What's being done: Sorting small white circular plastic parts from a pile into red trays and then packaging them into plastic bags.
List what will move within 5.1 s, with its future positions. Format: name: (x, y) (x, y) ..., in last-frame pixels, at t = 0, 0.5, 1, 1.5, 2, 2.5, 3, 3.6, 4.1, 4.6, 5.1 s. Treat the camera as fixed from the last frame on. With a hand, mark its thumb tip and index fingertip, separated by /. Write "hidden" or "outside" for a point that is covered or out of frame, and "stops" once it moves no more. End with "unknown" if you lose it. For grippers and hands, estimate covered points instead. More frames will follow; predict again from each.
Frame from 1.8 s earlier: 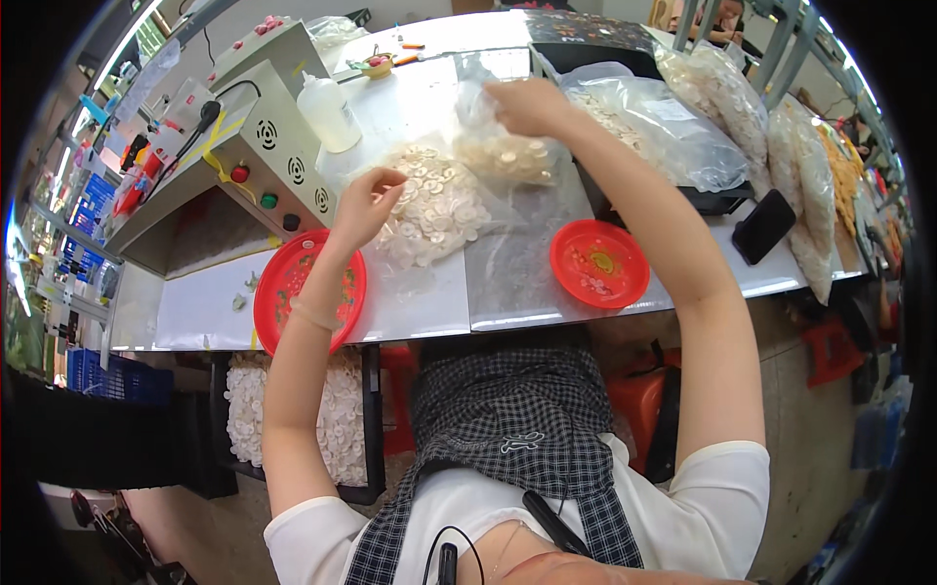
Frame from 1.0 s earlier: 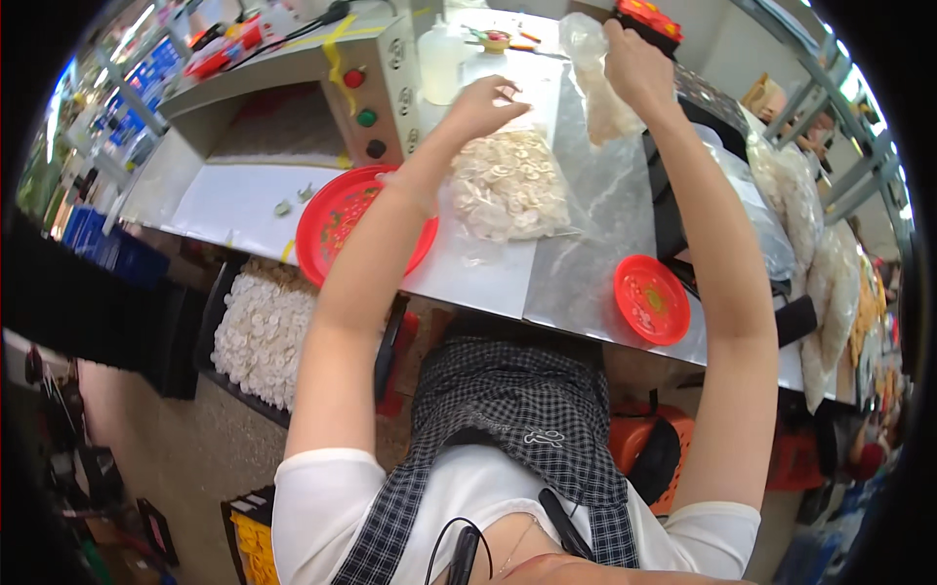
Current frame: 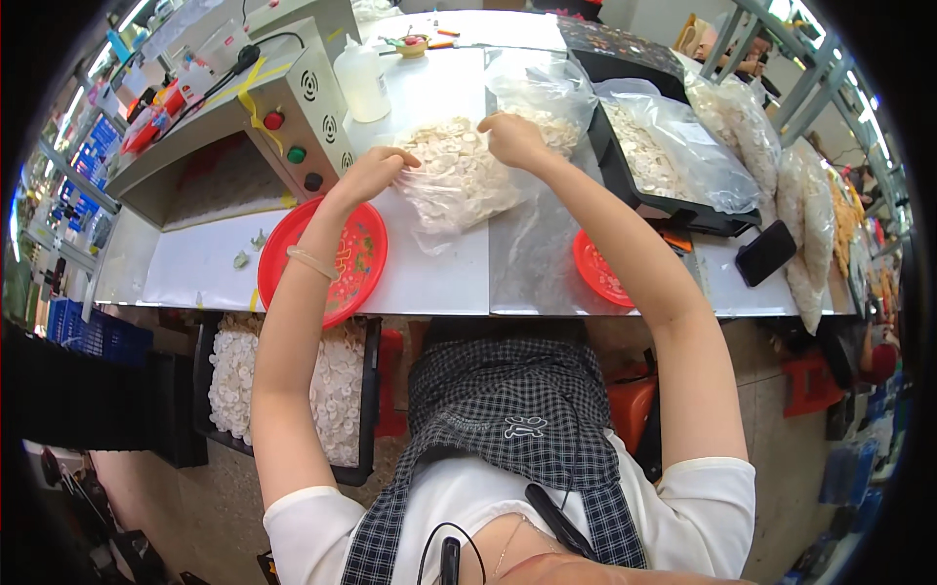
small clear bag of white discs: (542, 110) (542, 110) (542, 110) (463, 142) (470, 149) (548, 48) (866, 193) (871, 366) (857, 342) (839, 289) (830, 258)
medium clear bag of white discs: (454, 178) (476, 188) (483, 182) (476, 181) (453, 172) (535, 65) (863, 200) (865, 364) (852, 339) (835, 288) (827, 257)
left hand: (400, 171)/(412, 170) (462, 168)/(463, 160) (467, 167)/(470, 161) (467, 143)/(463, 141) (430, 129)/(415, 106) (419, 126)/(396, 95) (616, 264)/(639, 238) (697, 345)/(711, 340) (703, 354)/(708, 348) (695, 359)/(700, 352) (686, 343)/(688, 348)
right hand: (495, 137)/(482, 132) (472, 157)/(465, 152) (543, 107)/(547, 92) (469, 164)/(477, 146) (460, 147)/(469, 139) (580, 34)/(587, 27) unknown

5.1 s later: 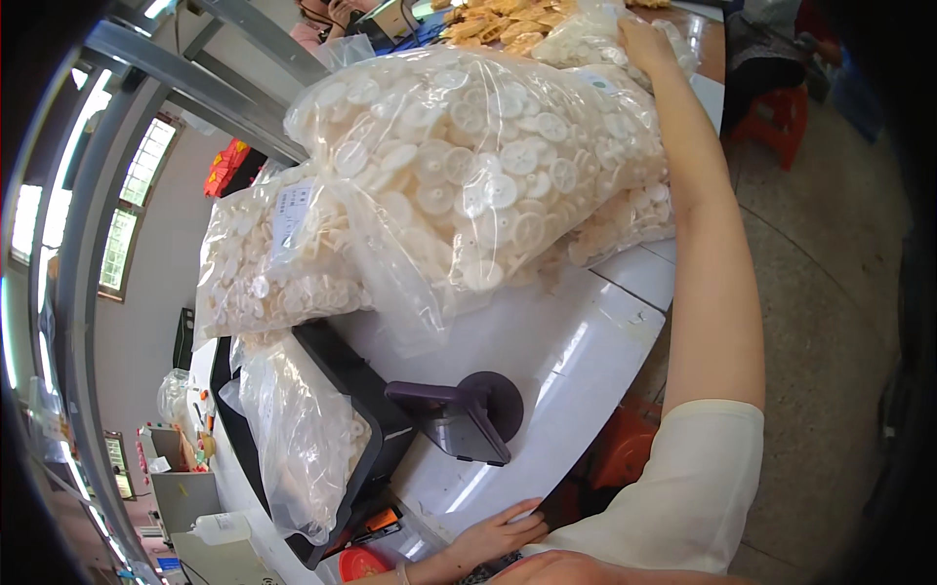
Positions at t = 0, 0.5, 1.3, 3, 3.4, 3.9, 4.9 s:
large labelled bag of white discs: (468, 154) (468, 154) (468, 154) outside outside outside outside
left hand: (521, 530)/(532, 524) (536, 539)/(533, 529) (555, 561)/(565, 540) outside outside outside outside
right hand: (612, 35)/(615, 29) (661, 79)/(668, 73) (760, 108)/(748, 104) outside unknown

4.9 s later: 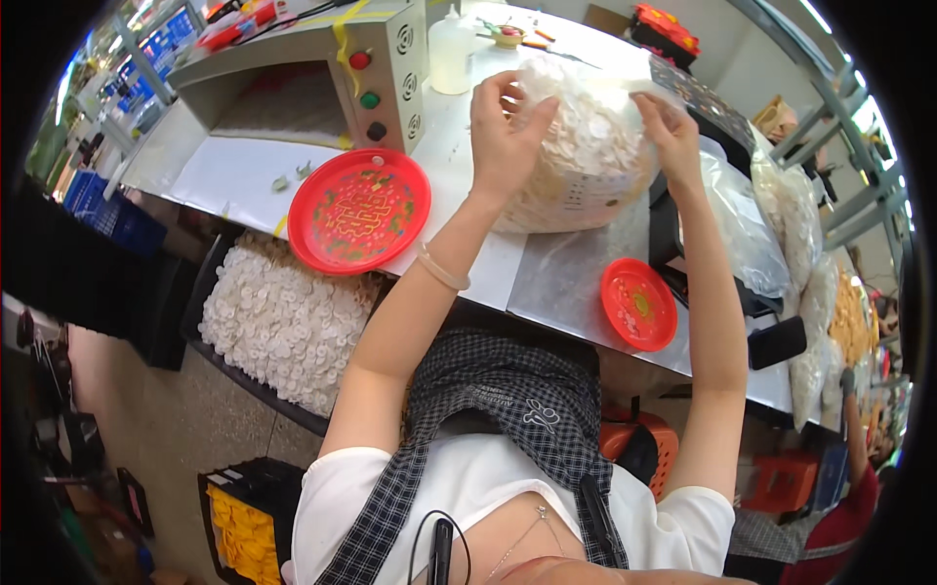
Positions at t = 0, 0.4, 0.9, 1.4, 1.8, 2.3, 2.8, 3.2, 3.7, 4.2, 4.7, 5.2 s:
large labelled bag of white discs: (578, 154) (567, 155) (572, 158) (565, 168) (564, 207) (569, 188) (574, 170) (577, 157) (584, 159) (596, 159) (587, 154) (580, 150)
single white plastic disc: (378, 161) (378, 161) (376, 165) (434, 238) (515, 334) (508, 340) hidden hidden hidden hidden hidden hidden
left hand: (553, 106)/(512, 79) (503, 56)/(501, 68) (380, 163)/(369, 155) (436, 244)/(446, 235) (521, 344)/(531, 319) (515, 348)/(525, 323) (364, 334)/(362, 304) (345, 312)/(334, 287) (273, 293)/(257, 277) (233, 305)/(219, 306) (280, 284)/(266, 278) (337, 361)/(314, 341)
right hand: (638, 103)/(633, 96) (658, 95)/(647, 108) (654, 119)/(643, 124) stops

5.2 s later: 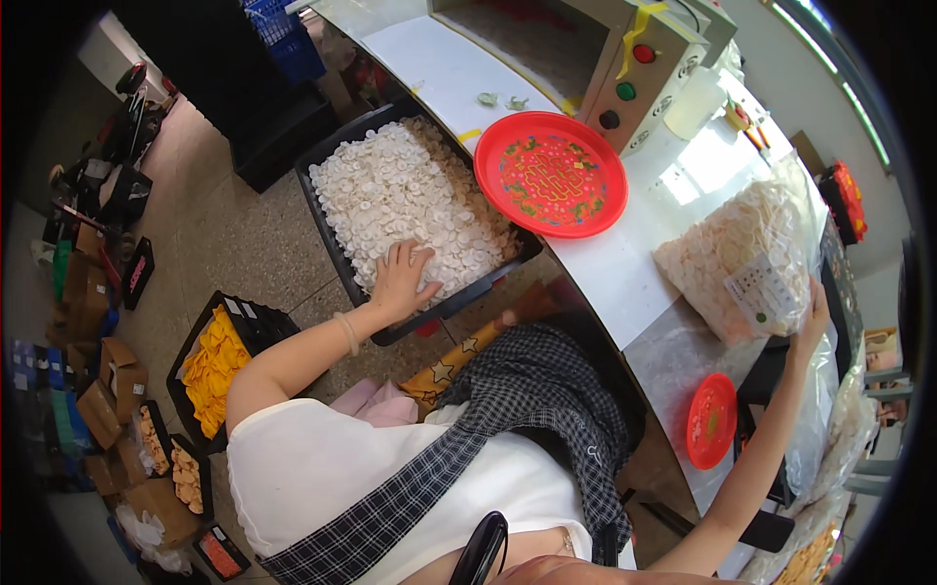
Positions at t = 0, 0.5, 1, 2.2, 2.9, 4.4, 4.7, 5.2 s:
large labelled bag of white discs: (742, 260) (738, 252) (757, 264) (761, 270) (751, 262) (749, 262) (749, 262) (758, 268)
black and yellow utility knife: hidden hidden hidden (747, 459) hidden (749, 423) (750, 418) (800, 439)
left hand: (434, 282)/(427, 251) (533, 277)/(558, 234) (767, 157)/(766, 154) (771, 171)/(770, 158) (754, 165)/(750, 161) (763, 158)/(760, 153) (762, 158)/(760, 154) (773, 165)/(770, 160)
right hand: (807, 286)/(803, 276) (803, 280)/(799, 273) (837, 276)/(841, 279) (849, 284)/(849, 279) (747, 447)/(768, 449) (736, 444)/(747, 438) (742, 440)/(749, 438) (784, 442)/(794, 441)

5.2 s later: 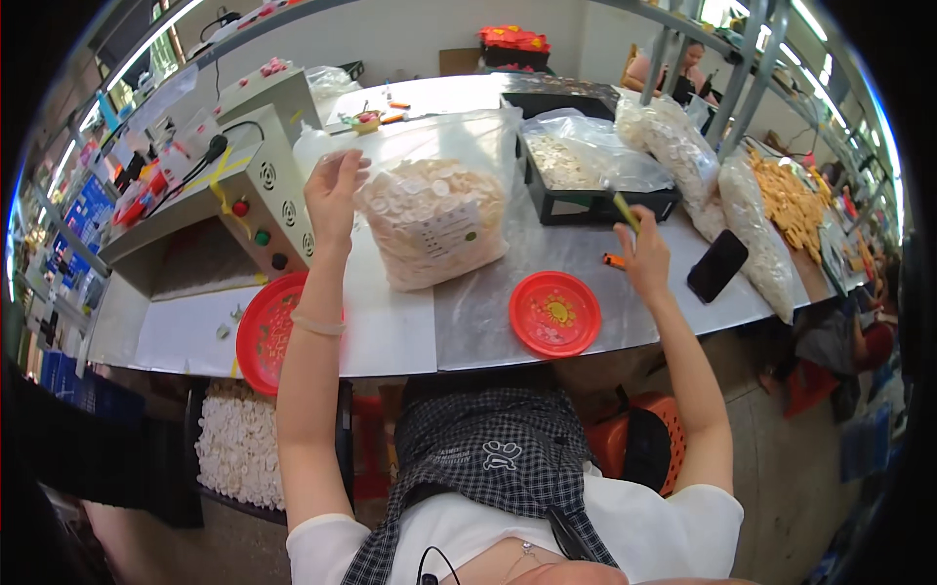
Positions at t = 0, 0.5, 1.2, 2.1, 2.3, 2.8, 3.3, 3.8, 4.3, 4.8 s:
black and yellow utility knife: (627, 214) (452, 151) (384, 159) (377, 157) (386, 153) (445, 141) (523, 136) (628, 142) (414, 139) (355, 145)
left hand: (356, 155)/(358, 151) (351, 150)/(350, 146) (345, 147)/(339, 143) (336, 143)/(335, 141) (337, 143)/(337, 143) (331, 145)/(331, 144) (327, 145)/(331, 145) (328, 143)/(332, 145) (318, 129)/(325, 133) (352, 144)/(359, 145)
right hand: (626, 231)/(631, 218) (479, 167)/(491, 153) (433, 165)/(397, 148) (426, 156)/(386, 143) (435, 154)/(395, 142) (494, 149)/(454, 132) (568, 149)/(536, 127) (643, 158)/(638, 138) (423, 160)/(426, 145) (347, 184)/(352, 174)

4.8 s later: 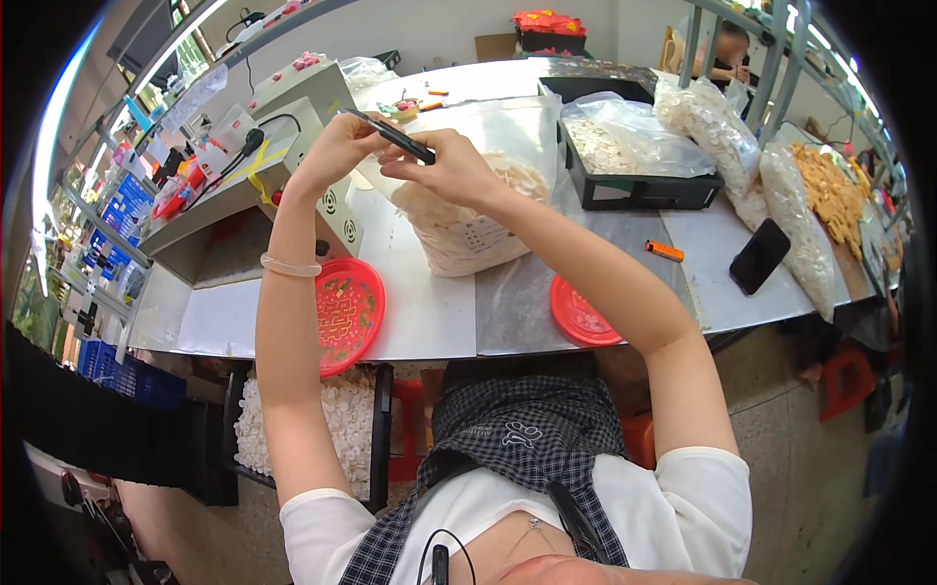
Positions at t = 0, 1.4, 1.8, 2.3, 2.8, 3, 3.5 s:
large labelled bag of white discs: (476, 208) (491, 204) (464, 198) (460, 201) (457, 201) (464, 210) (470, 200)
black and yellow utility knife: (392, 136) (495, 127) (626, 151) (701, 271) (706, 259) stops
small round red tray: (589, 309) (589, 309) (589, 309) (589, 309) (592, 301) (615, 292) (652, 271)
left hand: (390, 135)/(397, 135) (433, 129)/(429, 101) (385, 118)/(381, 103) (389, 120)/(384, 106) (396, 119)/(386, 110) (400, 126)/(391, 118) (386, 112)/(385, 107)
right hand: (385, 174)/(391, 164) (512, 148)/(523, 137) (639, 173)/(632, 183) (698, 285)/(711, 267) (624, 291)/(634, 276) (648, 286)/(652, 272) (533, 259)/(557, 188)

